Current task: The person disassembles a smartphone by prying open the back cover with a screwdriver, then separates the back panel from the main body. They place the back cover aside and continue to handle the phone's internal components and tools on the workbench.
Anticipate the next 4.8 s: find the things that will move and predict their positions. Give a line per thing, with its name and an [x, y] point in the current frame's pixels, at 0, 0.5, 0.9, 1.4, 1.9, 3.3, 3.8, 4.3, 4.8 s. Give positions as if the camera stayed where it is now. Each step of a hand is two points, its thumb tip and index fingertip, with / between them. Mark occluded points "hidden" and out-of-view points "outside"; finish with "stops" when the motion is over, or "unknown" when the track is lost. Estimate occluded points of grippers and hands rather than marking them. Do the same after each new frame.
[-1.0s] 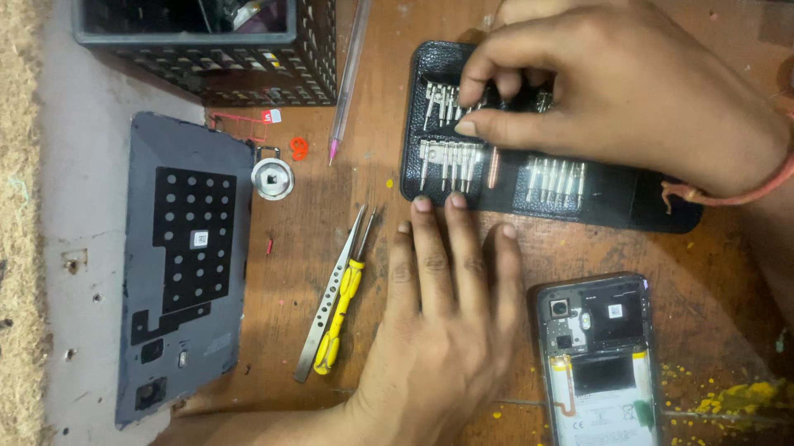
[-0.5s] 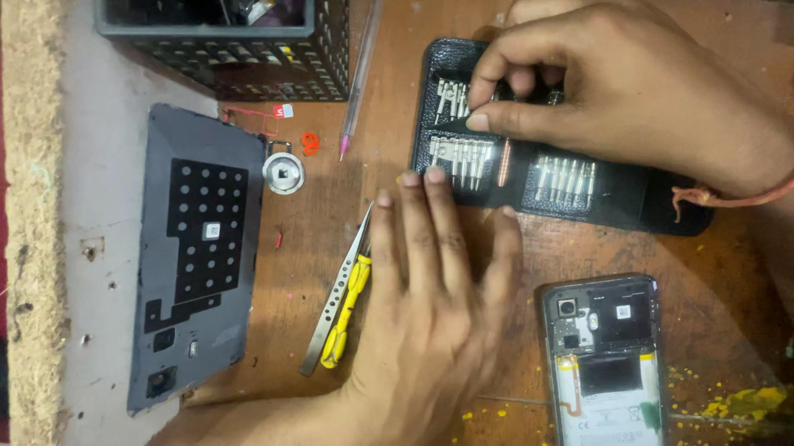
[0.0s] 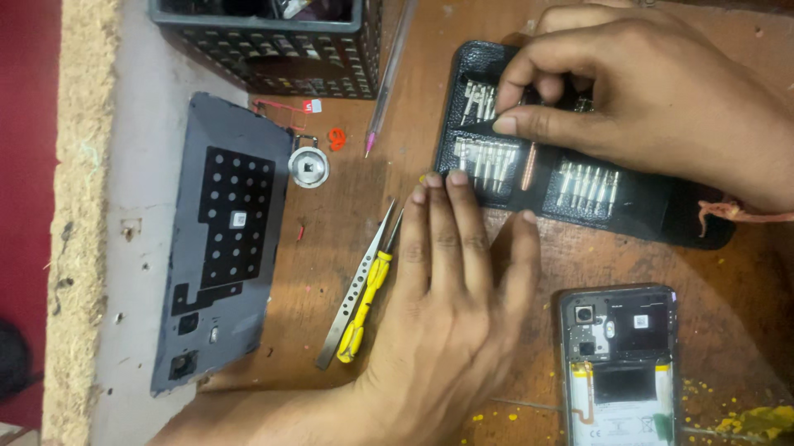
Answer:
silver screwdriver bit: [500, 113] [507, 109] [513, 108] [516, 109] [535, 102] [535, 102] [535, 102] [535, 102] hidden
left hand: [512, 290]/[505, 209] [516, 287]/[504, 213] [528, 285]/[511, 209] [526, 287]/[514, 210] [522, 292]/[517, 215] [517, 298]/[517, 211] [534, 313]/[583, 227] [539, 320]/[589, 240] [526, 344]/[569, 282]
right hand: [512, 135]/[521, 105] [508, 131]/[513, 101] [508, 125]/[514, 96] [519, 120]/[514, 99] [540, 81]/[514, 56] [523, 40]/[528, 35] [524, 19]/[528, 37] [538, 17]/[529, 23] [600, 193]/[588, 142]

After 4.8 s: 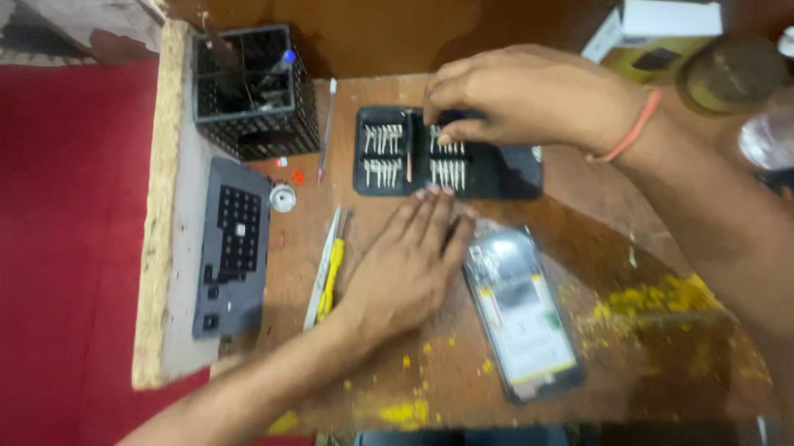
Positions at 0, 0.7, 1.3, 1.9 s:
smartphone with exposed internals: [521, 312] [521, 312] [515, 294] [518, 252]
left hand: [446, 259]/[460, 210] outside outside outside
right hand: [444, 140]/[432, 117] [574, 402]/[591, 344] [504, 323]/[542, 297] [508, 291]/[543, 238]

